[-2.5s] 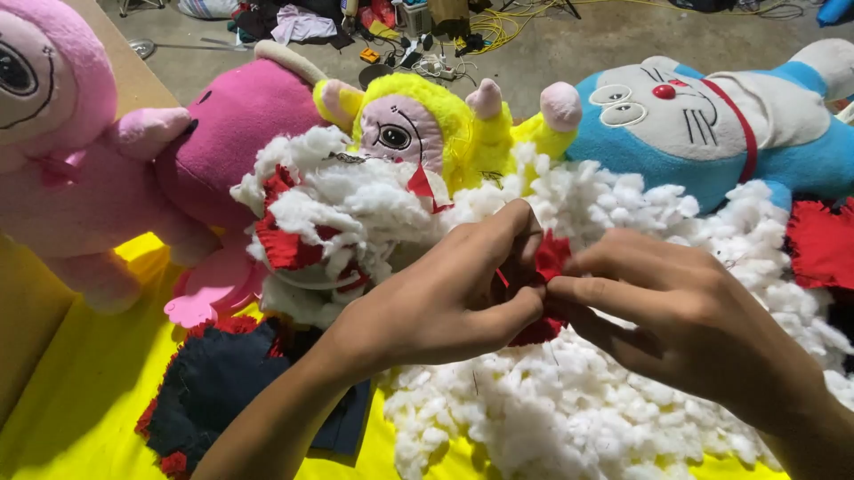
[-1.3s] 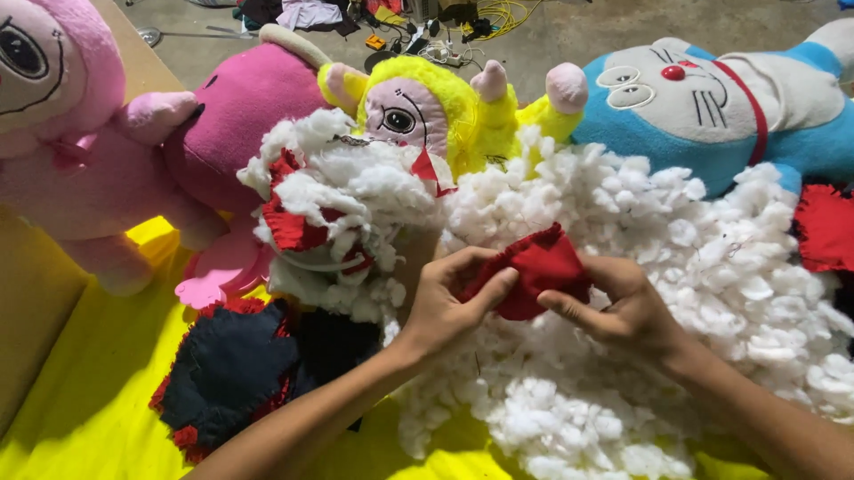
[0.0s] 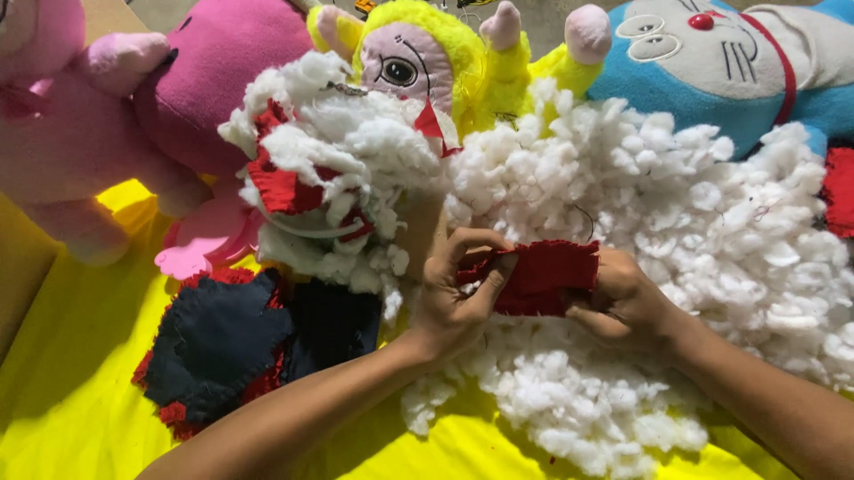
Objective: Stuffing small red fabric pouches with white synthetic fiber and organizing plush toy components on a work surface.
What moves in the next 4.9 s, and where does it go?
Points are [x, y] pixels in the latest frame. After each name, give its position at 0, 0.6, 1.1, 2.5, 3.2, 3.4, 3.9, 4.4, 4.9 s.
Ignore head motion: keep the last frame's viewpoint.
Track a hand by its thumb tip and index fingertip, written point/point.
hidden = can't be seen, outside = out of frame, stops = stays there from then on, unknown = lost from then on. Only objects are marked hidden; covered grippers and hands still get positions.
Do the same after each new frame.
small red fabric pouch: [540, 277] [543, 285] [542, 292] [540, 278] [478, 229] [482, 224] [492, 235] [521, 252] [523, 257]
tuft of white fiber: hidden hidden hidden hidden hidden hidden [594, 249] [603, 258] [611, 265]
left hand: [512, 258]/[510, 254] [513, 273]/[509, 251] [523, 270]/[521, 263] [512, 264]/[508, 250] [458, 235]/[454, 255] [498, 251]/[463, 229] [472, 244]/[475, 245] [515, 274]/[497, 220] [527, 274]/[521, 234]
right hand: [553, 310]/[591, 320] [545, 318]/[526, 308] [516, 330]/[526, 326] [518, 318]/[537, 325] [550, 258]/[543, 232] [534, 281]/[541, 265] [595, 247]/[608, 235] [600, 266]/[626, 249] [608, 264]/[620, 253]

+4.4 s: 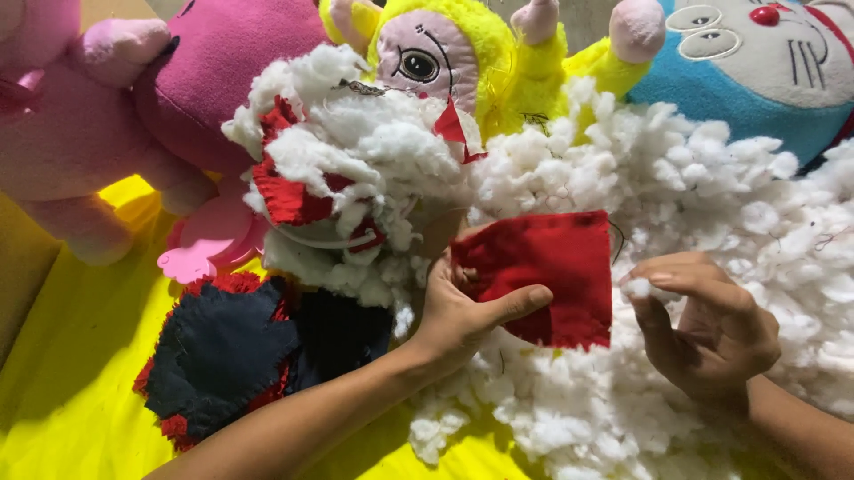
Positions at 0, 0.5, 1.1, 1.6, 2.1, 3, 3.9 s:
small red fabric pouch: [544, 276] [547, 282] [535, 270] [543, 275] [541, 274] [539, 291] [541, 306]
tuft of white fiber: [638, 287] [647, 297] [629, 286] [625, 297] [623, 288] [592, 304] hidden
left hand: [537, 301]/[518, 238] [550, 302]/[545, 256] [536, 287]/[538, 271] [542, 292]/[552, 276] [539, 292]/[547, 278] [542, 307]/[553, 289] [552, 324]/[566, 288]
right hand: [633, 294]/[666, 280] [643, 294]/[659, 284] [631, 288]/[645, 279] [616, 304]/[632, 292] [621, 294]/[635, 280] [592, 318]/[603, 291] [590, 328]/[582, 309]

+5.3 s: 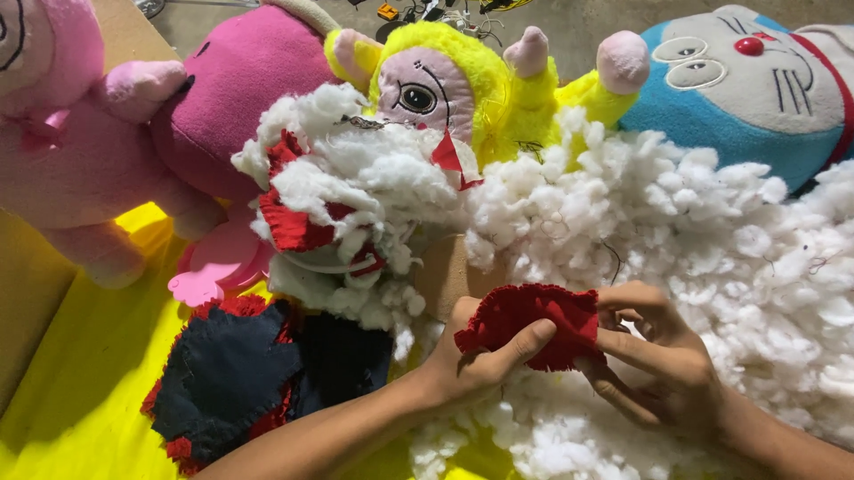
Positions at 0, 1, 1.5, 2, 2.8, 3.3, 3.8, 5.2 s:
small red fabric pouch: [536, 324] [548, 343] [561, 329] [563, 342] [557, 339] [558, 336] [555, 336] [528, 271]
left hand: [542, 333]/[553, 329] [556, 367]/[565, 330] [545, 326]/[557, 305] [547, 326]/[567, 308] [539, 316]/[555, 296] [535, 311]/[554, 295] [544, 322]/[556, 320] [532, 302]/[514, 260]
right hand: [585, 371]/[573, 334] [601, 406]/[606, 283] [616, 366]/[638, 277] [579, 379]/[602, 274] [574, 379]/[589, 285] [578, 378]/[619, 286] [586, 394]/[605, 279] [623, 299]/[640, 276]

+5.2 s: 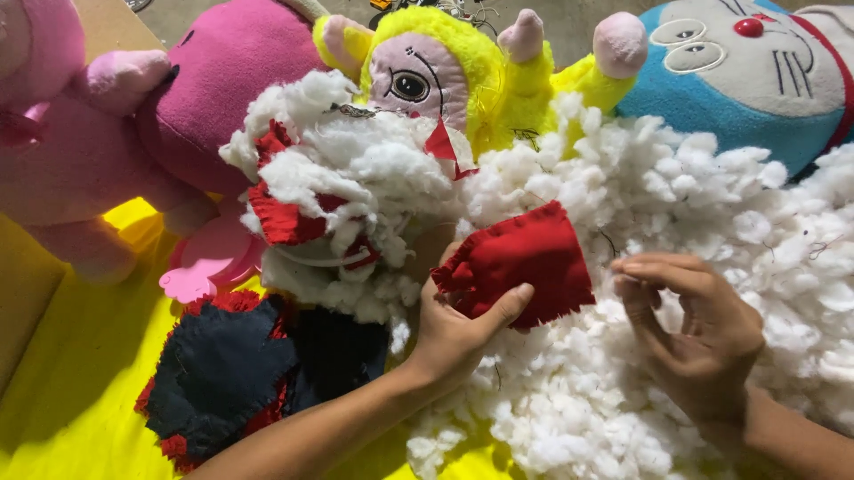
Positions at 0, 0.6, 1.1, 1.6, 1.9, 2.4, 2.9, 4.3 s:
small red fabric pouch: [520, 264] [531, 306] [542, 320] [539, 317] [546, 325] [540, 322] [546, 306] [543, 302]
tuft of white fiber: [615, 280] [619, 324] [628, 337] [600, 345] hidden hidden hidden hidden
left hand: [524, 296]/[506, 253] [535, 318]/[529, 293] [542, 329]/[544, 298] [533, 314]/[537, 294] [550, 336]/[556, 299] [558, 353]/[564, 305] [550, 336]/[557, 281] [527, 302]/[537, 291]
right hand: [618, 291]/[635, 268] [634, 345]/[643, 345] [637, 340]/[654, 343] [596, 356]/[614, 347] [599, 354]/[606, 347] [595, 355]/[619, 287] [573, 364]/[625, 269] [574, 358]/[637, 273]

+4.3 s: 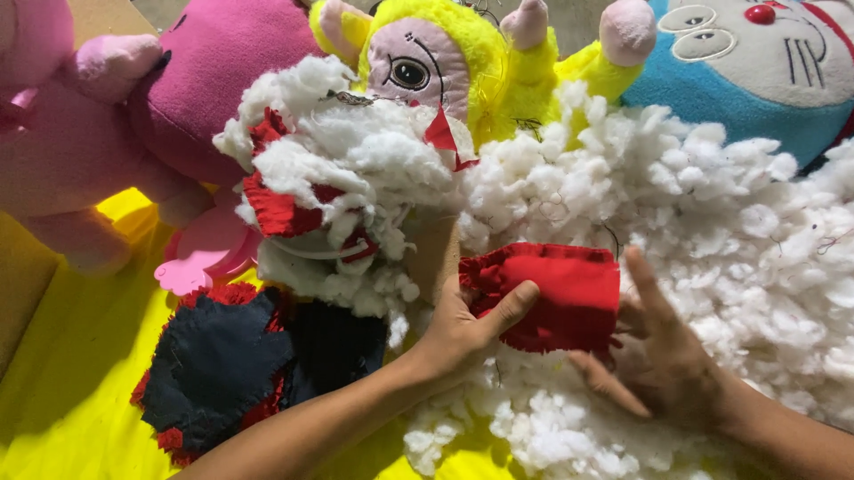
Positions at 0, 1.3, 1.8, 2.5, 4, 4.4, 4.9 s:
small red fabric pouch: [547, 296] [502, 262] [498, 260] [525, 285] [549, 336] [539, 315] [526, 300]
tuft of white fiber: hidden hidden hidden [637, 288] [573, 289] [630, 276] [612, 286]
left hand: [531, 296]/[540, 285] [478, 265]/[489, 247] [485, 265]/[497, 262] [526, 300]/[523, 268] [542, 339]/[569, 275] [525, 306]/[532, 297] [513, 289]/[519, 290]
right hand: [577, 352]/[646, 267] [581, 300]/[593, 263] [586, 293]/[581, 248] [658, 297]/[679, 286] [588, 341]/[580, 310] [638, 288]/[640, 284] [615, 301]/[627, 294]

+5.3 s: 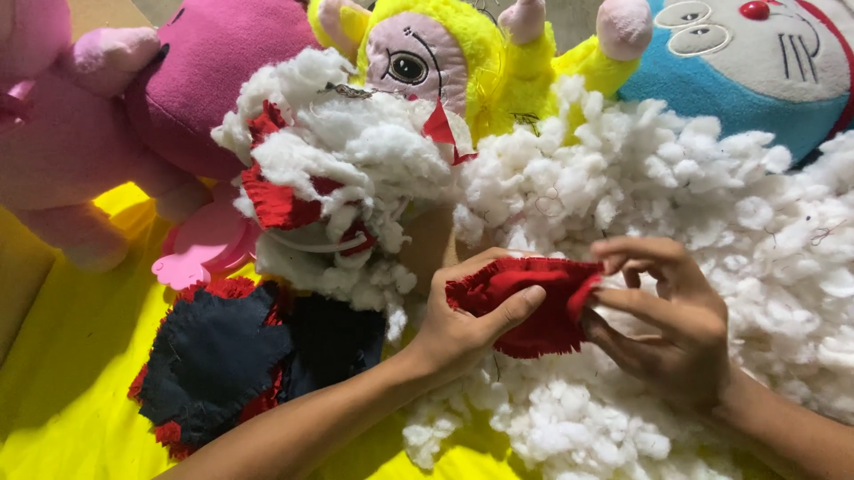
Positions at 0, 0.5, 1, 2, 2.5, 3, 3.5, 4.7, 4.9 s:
small red fabric pouch: [530, 303] [541, 316] [563, 318] [570, 326] [549, 312] [554, 315] [552, 320] stops
left hand: [536, 301]/[549, 270] [545, 315]/[554, 291] [559, 339]/[565, 295] [563, 346]/[575, 319] [559, 327]/[556, 322] [551, 331]/[557, 322] [547, 323]/[541, 332] [544, 315]/[538, 334] [544, 315]/[532, 336]
right hand: [577, 322]/[589, 304] [583, 340]/[564, 328] [585, 329]/[603, 305] [597, 324]/[613, 300] [595, 367]/[539, 308] [577, 362]/[558, 315] [566, 365]/[556, 316] [560, 371]/[545, 316] [555, 367]/[544, 331]

